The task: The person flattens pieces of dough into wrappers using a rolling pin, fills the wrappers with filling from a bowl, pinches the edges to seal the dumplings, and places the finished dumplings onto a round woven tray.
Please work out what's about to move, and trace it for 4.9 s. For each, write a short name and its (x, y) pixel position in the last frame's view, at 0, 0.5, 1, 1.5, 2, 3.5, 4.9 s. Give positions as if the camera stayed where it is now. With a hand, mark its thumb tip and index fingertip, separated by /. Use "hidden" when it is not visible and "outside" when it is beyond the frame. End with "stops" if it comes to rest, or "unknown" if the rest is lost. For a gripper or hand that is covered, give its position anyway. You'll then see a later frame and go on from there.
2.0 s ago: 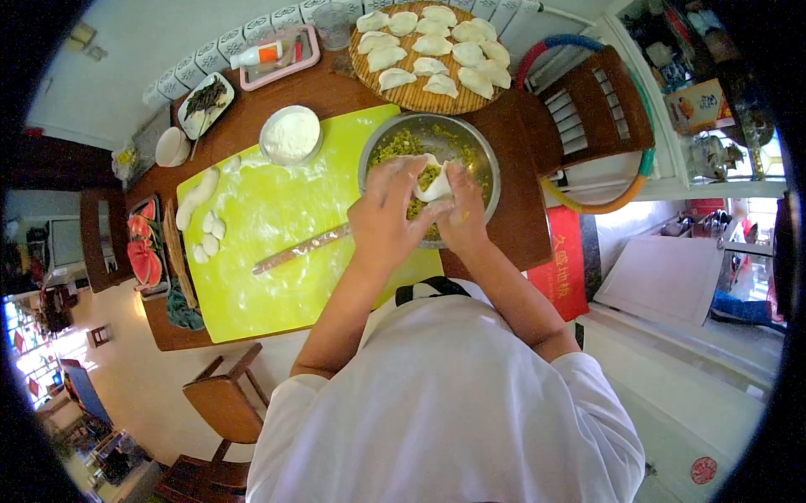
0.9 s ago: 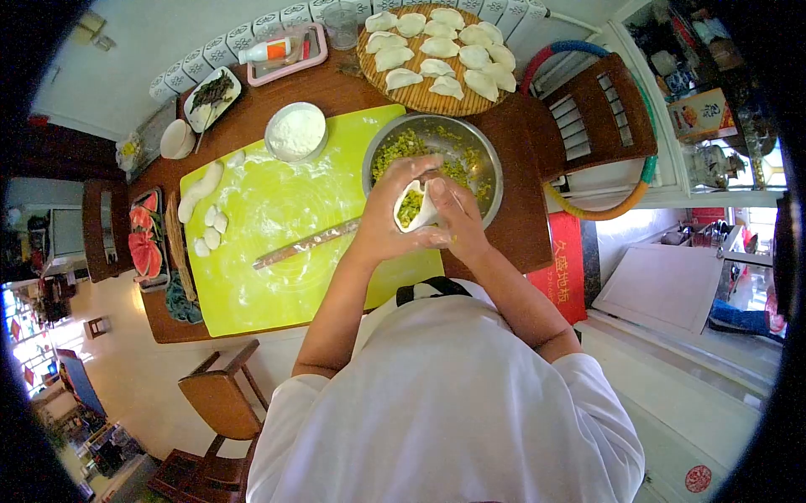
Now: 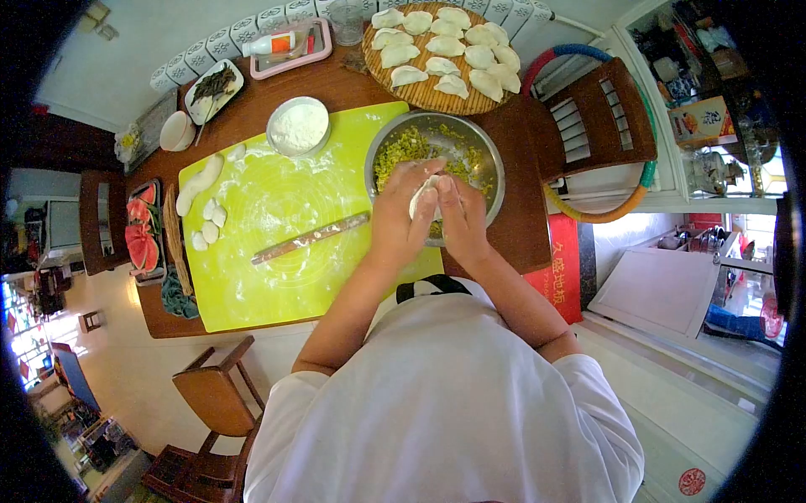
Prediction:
filled dumpling: (424, 197) (426, 195) (427, 189) (428, 195) (424, 195) (338, 183) (419, 6)
left hand: (433, 189)/(438, 167) (434, 184)/(437, 163) (439, 181)/(428, 158) (434, 180)/(429, 158) (436, 215)/(428, 170) (339, 183)/(337, 168) outside
right hand: (439, 182)/(425, 189) (442, 175)/(428, 192) (448, 169)/(427, 188) (449, 173)/(429, 193) (413, 208)/(420, 166) (513, 161)/(510, 156) (513, 188)/(510, 165)

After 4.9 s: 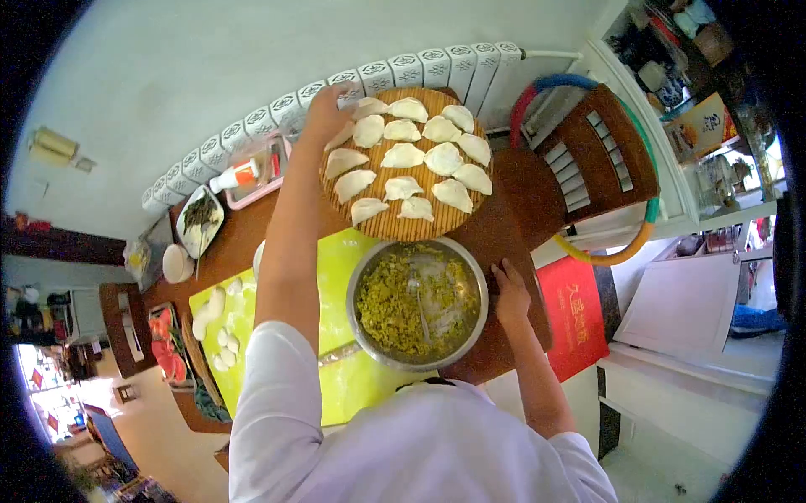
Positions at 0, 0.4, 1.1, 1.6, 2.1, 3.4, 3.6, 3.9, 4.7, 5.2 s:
wooden rolling pin: (327, 358) (327, 358) (319, 360) (329, 373) (320, 374) (335, 374) (334, 362) (335, 357) (322, 354) (307, 380)
small dough piece: (232, 343) (232, 343) (232, 343) (232, 343) (263, 357) (235, 361) stops
small dough piece: (223, 336) (223, 336) (223, 336) (223, 336) (223, 336) (223, 336) (223, 336) (223, 336) (278, 345) (271, 351)
left hand: (353, 105)/(350, 85) (319, 350)/(307, 338) (285, 368)/(276, 356) (249, 359)/(234, 343) (269, 354)/(254, 344) (253, 384)/(227, 375) (276, 400)/(244, 393) (340, 383)/(310, 359) (273, 370)/(268, 370) (261, 376)/(263, 371)
right hand: (501, 290)/(495, 266) (495, 292)/(495, 267) (337, 389)/(320, 373) (333, 381)/(330, 375) (323, 376)/(319, 370) (356, 386)/(352, 375) (356, 388)/(357, 376) (359, 389)/(361, 377) (353, 373)/(351, 362) (279, 374)/(276, 359)

